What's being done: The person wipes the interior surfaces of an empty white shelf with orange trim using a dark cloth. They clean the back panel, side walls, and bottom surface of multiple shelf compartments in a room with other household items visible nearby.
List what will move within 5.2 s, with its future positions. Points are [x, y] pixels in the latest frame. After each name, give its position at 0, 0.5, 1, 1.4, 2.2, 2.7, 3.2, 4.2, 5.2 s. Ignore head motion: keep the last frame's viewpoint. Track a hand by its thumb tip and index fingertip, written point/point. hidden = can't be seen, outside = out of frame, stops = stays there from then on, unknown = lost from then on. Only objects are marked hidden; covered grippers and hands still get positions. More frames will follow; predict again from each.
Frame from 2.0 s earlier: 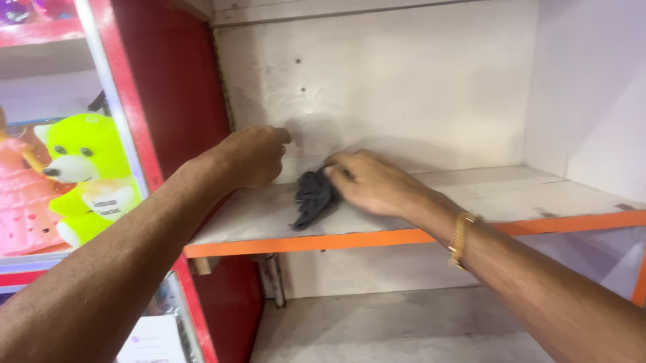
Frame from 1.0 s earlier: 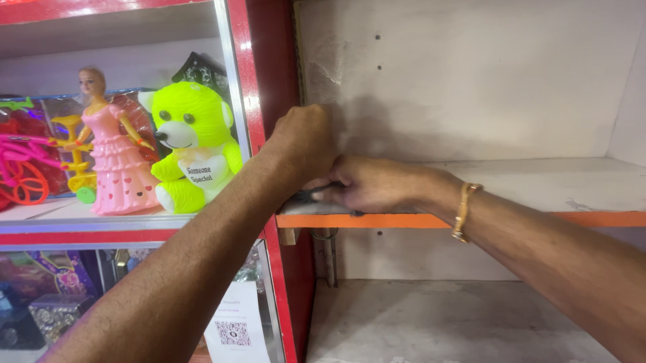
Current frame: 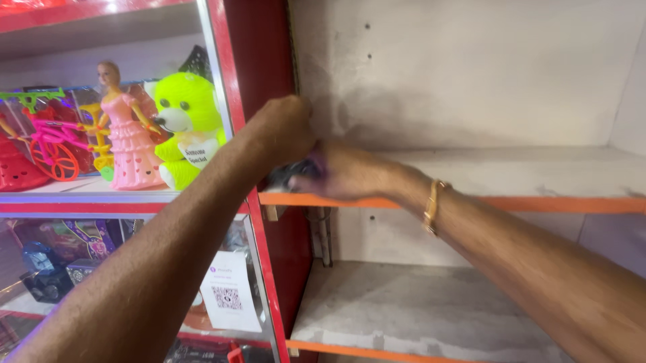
dark grey cloth: [295, 173] [288, 190] [310, 168] [337, 164] [519, 161] outside [620, 146] [457, 160] [622, 202]
left hand: [301, 140]/[304, 129] [296, 136]/[302, 131] [310, 133]/[321, 127] [331, 138]/[346, 134] [418, 146]/[432, 146] [457, 153]/[466, 157] [429, 160]/[431, 154] [391, 153]/[413, 99] [439, 173]/[473, 164]
right hand: [291, 193]/[286, 182] [311, 177]/[300, 173] [310, 204]/[316, 205] [313, 190]/[321, 184] [493, 182]/[498, 190] outside [593, 193]/[598, 196] [484, 186]/[449, 152] [595, 226]/[609, 194]

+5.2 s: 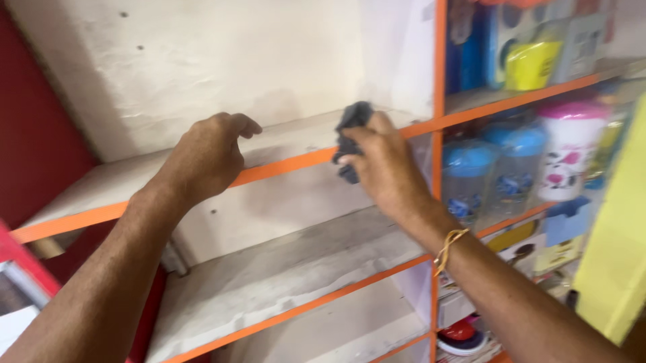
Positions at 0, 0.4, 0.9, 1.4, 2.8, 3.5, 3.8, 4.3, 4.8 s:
dark grey cloth: [351, 136] [190, 170] [3, 190] outside outside outside outside outside [417, 8]
left hand: [218, 150]/[252, 133] [80, 155]/[123, 128] outside outside outside outside outside outside [346, 26]/[372, 4]
right hand: [343, 159]/[343, 133] [192, 204]/[176, 180] [18, 215]/outside outside outside outside outside outside [411, 44]/[434, 2]

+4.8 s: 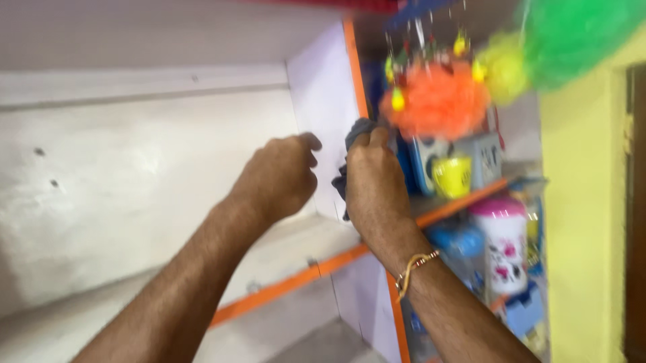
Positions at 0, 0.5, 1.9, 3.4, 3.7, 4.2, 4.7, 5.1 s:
dark grey cloth: [353, 151] [376, 225] outside outside outside outside outside outside
left hand: [294, 171]/[315, 150] [291, 218]/[315, 205] outside outside outside outside outside outside/[341, 361]
right hand: [353, 179]/[367, 147] [384, 220]/[381, 209] outside outside outside [341, 342]/[336, 340] [343, 350]/[339, 340] outside/[345, 360]

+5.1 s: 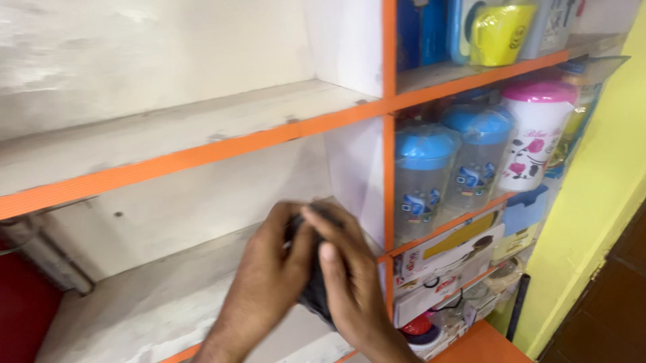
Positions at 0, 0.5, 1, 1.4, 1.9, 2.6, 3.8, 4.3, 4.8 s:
dark grey cloth: [313, 262] [259, 101] [305, 86] [192, 104] [134, 122] [58, 126] [260, 110] [311, 199] [239, 236]
left hand: [307, 231]/[309, 217] [94, 100]/[110, 83] [100, 121]/[135, 121] [75, 116]/[108, 116] outside/[24, 142] outside [120, 85]/[137, 86] [217, 230]/[226, 221] [170, 269]/[183, 252]
right hand: [322, 239]/[305, 210] [239, 53]/[258, 87] [313, 85]/[321, 93] [226, 110]/[233, 115] [156, 109]/[176, 117] [74, 117]/[103, 136] [275, 133]/[272, 103] [308, 211]/[300, 198] [257, 247]/[254, 247]

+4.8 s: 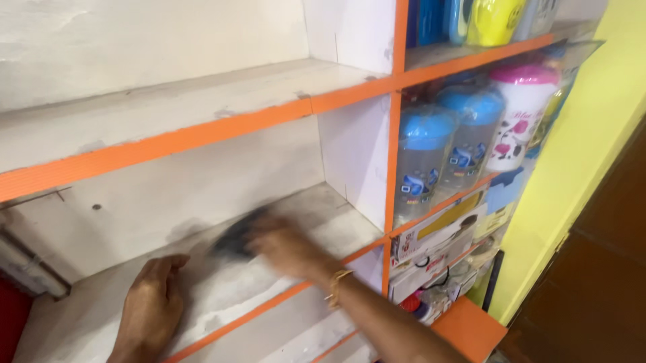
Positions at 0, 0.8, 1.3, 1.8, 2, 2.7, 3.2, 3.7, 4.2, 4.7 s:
dark grey cloth: [240, 238] [115, 269] [149, 272] [186, 276] [235, 242] [263, 245] [316, 204] [354, 270] outside [305, 320]
left hand: [169, 278]/[182, 259] [69, 283]/[74, 268] [41, 287]/[43, 266] [129, 276]/[129, 255] [130, 280]/[137, 257] [276, 254]/[259, 237] [335, 217]/[318, 195] [359, 265]/[353, 260] [294, 331]/[294, 331] [252, 349]/[253, 341]
right hand: [260, 249]/[256, 249] [94, 313]/[96, 287] outside [199, 301]/[208, 306] [226, 276]/[236, 278] [296, 259]/[287, 229] [358, 263]/[346, 232] [383, 270]/[389, 247] [325, 356]/[322, 336] [297, 319]/[298, 294]

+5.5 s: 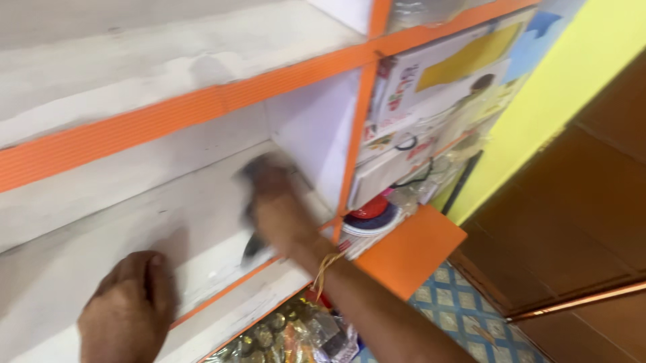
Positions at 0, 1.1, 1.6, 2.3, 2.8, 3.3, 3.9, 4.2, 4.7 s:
dark grey cloth: [258, 192] [48, 241] [20, 266] outside [192, 284] [254, 290] [264, 242] [199, 277] [135, 278]
left hand: [158, 261]/[155, 260] [117, 248]/[76, 229] [43, 326]/[15, 285] outside [209, 328]/[225, 295] [231, 286]/[221, 263] [185, 333]/[196, 311] [181, 318]/[186, 289] [121, 310]/[111, 287]
right hand: [252, 209]/[240, 175] [161, 231]/[143, 195] [50, 327]/outside [53, 294]/[13, 255] [215, 294]/[205, 278] [273, 259]/[278, 239] [270, 261]/[261, 246] [229, 281]/[212, 268] [188, 295]/[170, 288]

